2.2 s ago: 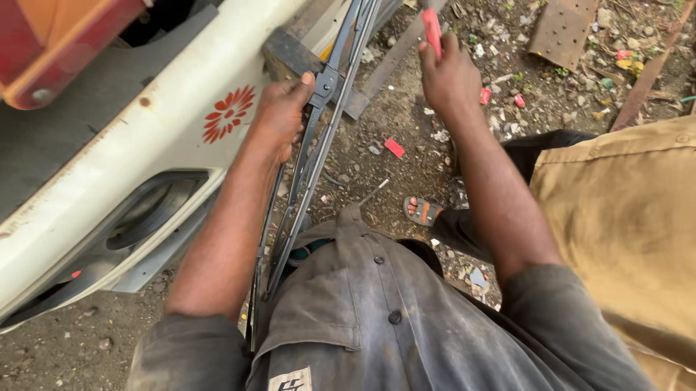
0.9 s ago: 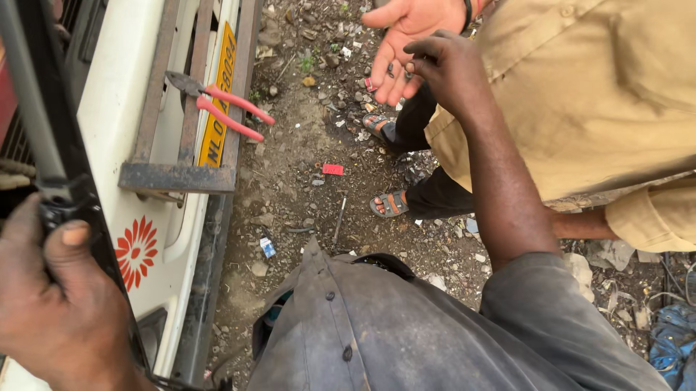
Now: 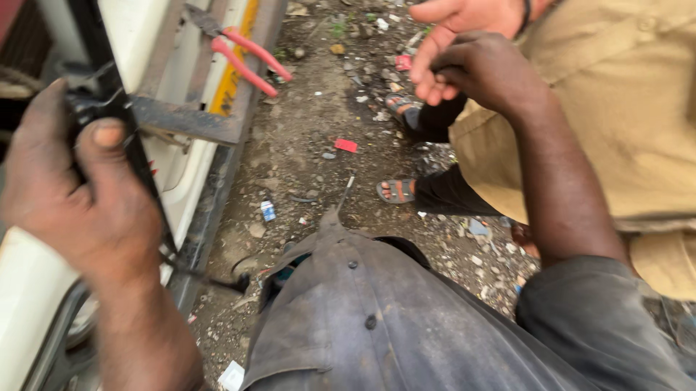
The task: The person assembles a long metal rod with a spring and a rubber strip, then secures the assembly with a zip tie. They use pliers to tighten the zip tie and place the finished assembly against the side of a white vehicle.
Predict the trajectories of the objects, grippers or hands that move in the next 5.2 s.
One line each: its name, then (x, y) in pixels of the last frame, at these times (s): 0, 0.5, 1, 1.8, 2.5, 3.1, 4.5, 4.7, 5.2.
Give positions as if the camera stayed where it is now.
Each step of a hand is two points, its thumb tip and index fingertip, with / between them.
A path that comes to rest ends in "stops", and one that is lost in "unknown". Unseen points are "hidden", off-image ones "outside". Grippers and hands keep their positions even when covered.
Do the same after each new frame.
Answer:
black metal wiper arm: (92, 87) (122, 93) (228, 103) (168, 166) (127, 235) (142, 249) (168, 251) (174, 256) (170, 256)
wiper blade with rubber strip: (125, 119) (163, 138) hidden hidden hidden hidden hidden hidden hidden
small metal bolt: hidden hidden (249, 106) (189, 169) (139, 246) (158, 256) (167, 268) (188, 259) (175, 269)
left hand: (105, 136)/(73, 103) (143, 119)/(90, 92) (252, 140)/(195, 108) (193, 204)/(134, 170) (148, 271)/(93, 238) (159, 286)/(113, 249) (175, 283)/(141, 249) (185, 285)/(146, 253) (182, 284)/(139, 252)
right hand: (424, 73)/(419, 88) (425, 22)/(416, 12) (260, 112)/(256, 91) (207, 181)/(204, 162) (156, 246)/(151, 240) (167, 256)/(169, 249) (178, 268)/(177, 260) (189, 254)/(207, 250) (169, 269)/(190, 254)

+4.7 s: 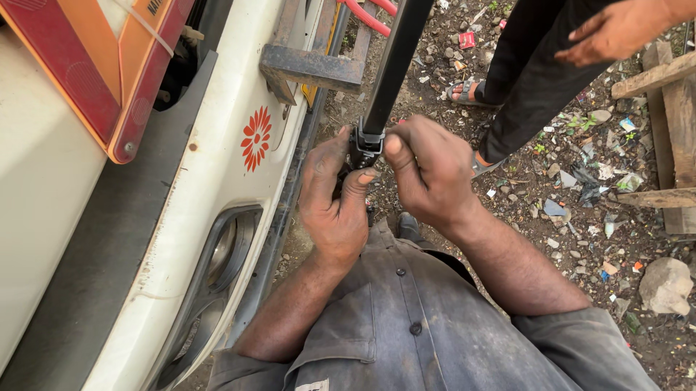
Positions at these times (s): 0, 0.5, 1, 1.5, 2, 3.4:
black metal wiper arm: (370, 139) (367, 139) (360, 139) (321, 160) (378, 205) (342, 281)
wiper blade with rubber strip: hidden hidden hidden (336, 182) hidden (344, 278)
left hand: (375, 169)/(347, 135) (371, 169)/(345, 131) (364, 163)/(339, 132) (323, 168)/(305, 146) (386, 215)/(360, 200) (342, 290)/(332, 284)
right hand: (383, 137)/(393, 138) (377, 143)/(386, 136) (379, 153)/(382, 145) (414, 140)/(404, 151) (404, 206)/(403, 197) (356, 282)/(354, 280)

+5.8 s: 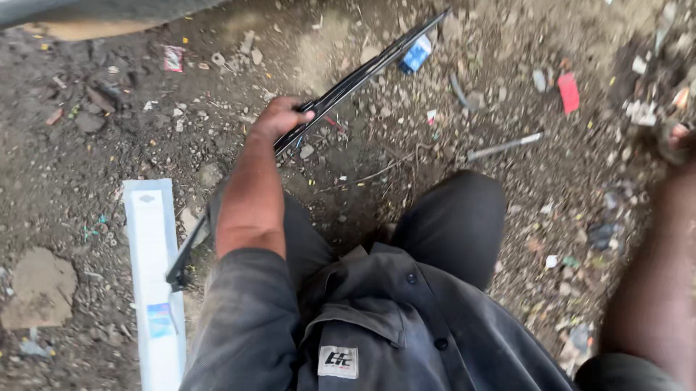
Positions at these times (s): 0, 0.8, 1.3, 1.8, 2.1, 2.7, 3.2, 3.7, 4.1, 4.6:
red-handled pliers: hidden (407, 132) (415, 107) stops
black metal wiper arm: (296, 122) (317, 123) (333, 118) (338, 126) (343, 133) (340, 136) (344, 142) (337, 148) (325, 153) (325, 110)
wiper blade with rubber strip: (332, 98) (336, 122) (350, 119) (352, 127) (354, 135) (355, 148) stops
left hand: (312, 119)/(306, 108) (322, 119)/(317, 116) (328, 121)/(331, 117) (335, 129)/(329, 125) (338, 123)/(335, 126) (347, 133)/(349, 139) (355, 137)/(354, 143) (349, 138)/(345, 140) (349, 126)/(340, 131) (337, 106)/(333, 107)

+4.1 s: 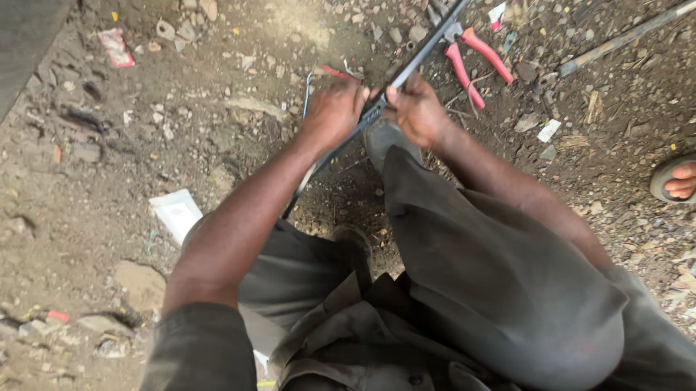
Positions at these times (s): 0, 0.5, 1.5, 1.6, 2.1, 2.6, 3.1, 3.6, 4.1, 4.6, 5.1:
red-handled pliers: (465, 49) (465, 49) (465, 49) (459, 59) (458, 73) (451, 74) (512, 88) (509, 152) outside hidden hidden
black metal wiper arm: (339, 136) (328, 60) (256, 116) (241, 120) (172, 211) (173, 235) (179, 237) (180, 267) outside outside outside
wiper blade with rubber strip: (383, 100) (388, 96) (375, 84) stops
left hand: (364, 88)/(354, 95) (344, 52)/(339, 49) (259, 138)/(250, 122) (241, 135)/(233, 116) (165, 235)/(194, 222) (165, 264)/(171, 246) (174, 266)/(167, 248) (173, 299)/(165, 277) outside outside outside
right hand: (389, 91)/(388, 78) (397, 85)/(399, 79) (447, 83)/(474, 55) (445, 73)/(468, 59) (464, 73)/(496, 50) (443, 76)/(482, 29) (497, 77)/(524, 41) (513, 82)/(518, 63) (210, 265)/(109, 206) outside unknown

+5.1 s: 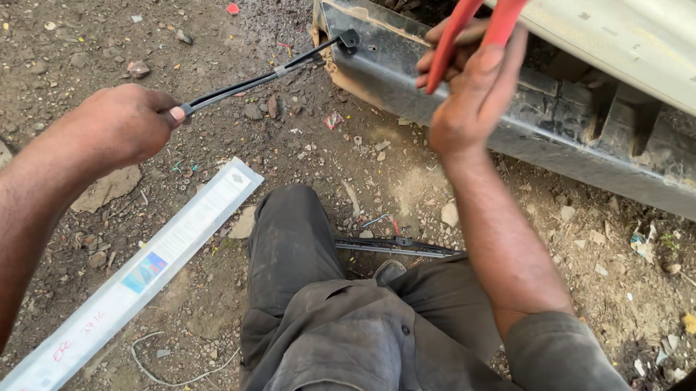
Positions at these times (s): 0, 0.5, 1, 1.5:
red-handled pliers: (481, 16) (458, 37) (487, 155) (443, 300)
black metal wiper arm: (196, 104) (191, 102) (218, 126) (365, 185)
left hand: (181, 113)/(176, 116) (174, 112)/(173, 111) (208, 144)/(205, 134) (358, 186)/(359, 182)
right hand: (459, 54)/(429, 40) (443, 84)/(426, 61) (492, 176)/(487, 178) (437, 307)/(446, 321)

